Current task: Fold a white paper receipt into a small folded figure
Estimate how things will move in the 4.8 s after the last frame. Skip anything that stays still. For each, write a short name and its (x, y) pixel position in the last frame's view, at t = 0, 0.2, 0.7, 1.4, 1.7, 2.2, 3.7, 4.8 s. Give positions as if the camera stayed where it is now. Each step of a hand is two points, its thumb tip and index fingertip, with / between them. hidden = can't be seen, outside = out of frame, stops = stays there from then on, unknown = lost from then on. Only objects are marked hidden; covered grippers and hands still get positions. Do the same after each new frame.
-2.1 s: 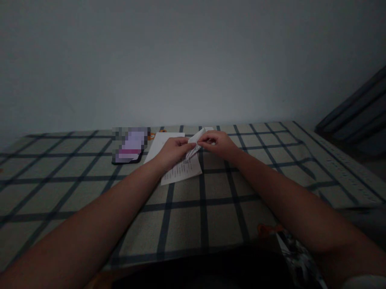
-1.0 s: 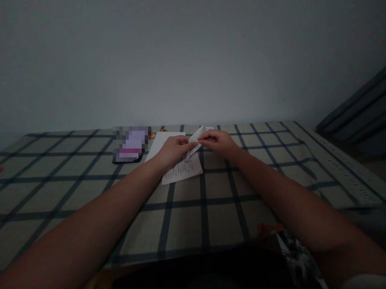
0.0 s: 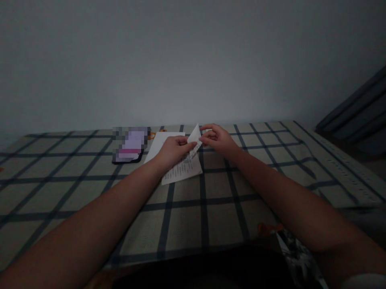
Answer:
folded white paper receipt: (194, 140) (194, 140) (196, 141) (199, 137) (200, 136) (200, 134) (202, 133) (203, 132)
left hand: (198, 144)/(196, 148) (198, 143)/(195, 147) (199, 144)/(197, 148) (198, 144)/(196, 153) (199, 146)/(198, 154) (199, 146)/(201, 148) (201, 145)/(200, 152) (201, 147)/(200, 155)
right hand: (200, 140)/(199, 133) (199, 141)/(199, 142) (200, 141)/(204, 145) (200, 140)/(205, 146) (201, 139)/(206, 146) (202, 137)/(206, 144) (203, 135)/(206, 142) (204, 134)/(209, 142)

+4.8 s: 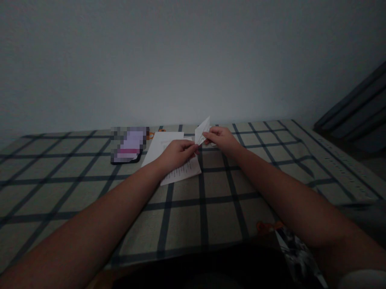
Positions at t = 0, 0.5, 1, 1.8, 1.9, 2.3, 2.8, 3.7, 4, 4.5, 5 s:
folded white paper receipt: (201, 132) (201, 132) (202, 131) (197, 136) (197, 136) (199, 136) (199, 136) (196, 133) (192, 134) (193, 139) (193, 138)
left hand: (200, 146)/(199, 154) (198, 146)/(199, 154) (200, 147)/(200, 153) (199, 144)/(196, 151) (198, 144)/(195, 151) (197, 146)/(193, 153) (196, 142)/(192, 146) (197, 139)/(195, 142) (191, 138)/(189, 141) (193, 141)/(191, 142) (193, 139)/(193, 139)
right hand: (203, 134)/(207, 141) (203, 134)/(207, 142) (203, 134)/(207, 141) (199, 140)/(201, 146) (199, 141)/(200, 147) (198, 143)/(200, 148) (201, 139)/(201, 145) (199, 140)/(203, 144) (200, 138)/(200, 134) (199, 145)/(194, 143) (200, 143)/(196, 141)

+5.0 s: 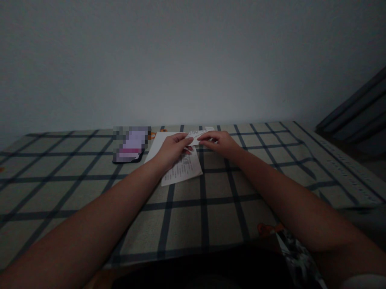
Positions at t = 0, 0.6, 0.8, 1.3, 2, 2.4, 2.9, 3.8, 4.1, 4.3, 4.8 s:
left hand: (194, 140)/(195, 140) (195, 140)/(195, 141) (196, 141)/(197, 141) (198, 144)/(200, 140) (195, 138)/(194, 144) (195, 138)/(195, 142) (197, 139)/(199, 133) (197, 140)/(197, 147) stops
right hand: (201, 144)/(197, 141) (199, 147)/(197, 143) (200, 146)/(197, 144) (201, 142)/(199, 142) (199, 142)/(199, 143) (199, 142)/(201, 144) (200, 139)/(201, 140) (200, 138)/(206, 143) (201, 137)/(207, 143) (201, 136)/(203, 143) (200, 142)/(202, 145)

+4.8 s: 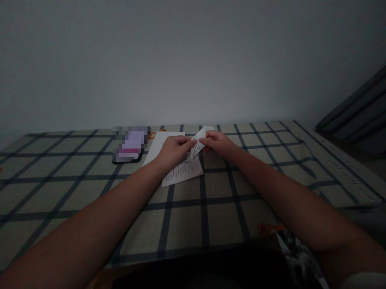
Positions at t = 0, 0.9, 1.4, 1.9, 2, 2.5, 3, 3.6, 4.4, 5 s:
folded white paper receipt: (198, 141) (199, 142) (198, 143) (200, 139) (201, 138) (201, 137) (202, 136) (202, 136) (203, 135) (204, 134)
left hand: (197, 141)/(196, 148) (198, 143)/(197, 145) (197, 140)/(195, 145) (200, 143)/(195, 150) (199, 143)/(196, 149) (200, 144)/(196, 151) (202, 146)/(196, 155) (201, 148)/(198, 152) (202, 152)/(200, 151) (202, 151)/(201, 155)
right hand: (200, 141)/(202, 145) (199, 145)/(198, 147) (198, 144)/(200, 148) (199, 141)/(199, 144) (199, 140)/(200, 144) (200, 139)/(202, 144) (201, 137)/(203, 142) (201, 137)/(202, 140) (202, 136)/(203, 139) (203, 134)/(204, 137)

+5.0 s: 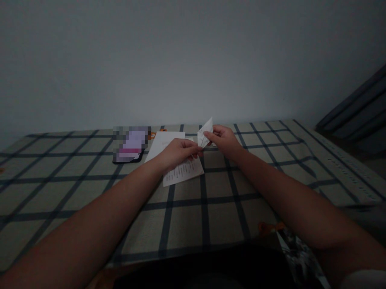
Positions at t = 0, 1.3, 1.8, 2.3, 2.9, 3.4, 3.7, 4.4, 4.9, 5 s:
folded white paper receipt: (204, 133) (202, 136) (202, 138) (201, 142) stops
left hand: (202, 150)/(201, 155) (202, 152)/(198, 156) (199, 144)/(197, 151) (199, 145)/(196, 150) stops
right hand: (203, 134)/(204, 137) (202, 137)/(203, 140) (200, 140)/(203, 143) (198, 145)/(200, 143) (201, 143)/(201, 142) (202, 144)/(202, 143) (200, 146)/(203, 146) (203, 143)/(203, 143) (200, 146)/(201, 147) (200, 146)/(201, 146)

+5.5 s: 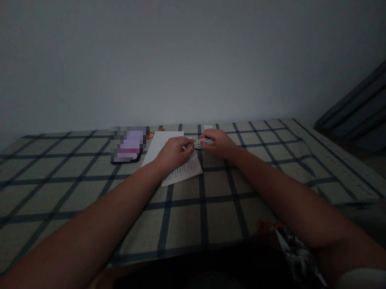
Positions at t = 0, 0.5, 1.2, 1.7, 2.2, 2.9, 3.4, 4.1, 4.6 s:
folded white paper receipt: (198, 144) (198, 143) (198, 144) (198, 144) (198, 144) (196, 139) (195, 135) (191, 134) (193, 138)
left hand: (194, 146)/(199, 145) (196, 144)/(195, 145) (195, 147)/(195, 147) (194, 144)/(196, 143) (193, 146)/(195, 145) (190, 134)/(194, 134) (192, 137)/(192, 131) (190, 137)/(190, 135) (193, 141)/(194, 143)
right hand: (201, 144)/(201, 144) (200, 143)/(201, 143) (199, 145)/(199, 145) (201, 143)/(199, 143) (202, 144)/(199, 144) (200, 141)/(197, 141) (198, 145)/(194, 139) (201, 138)/(198, 131) (201, 143)/(195, 141)

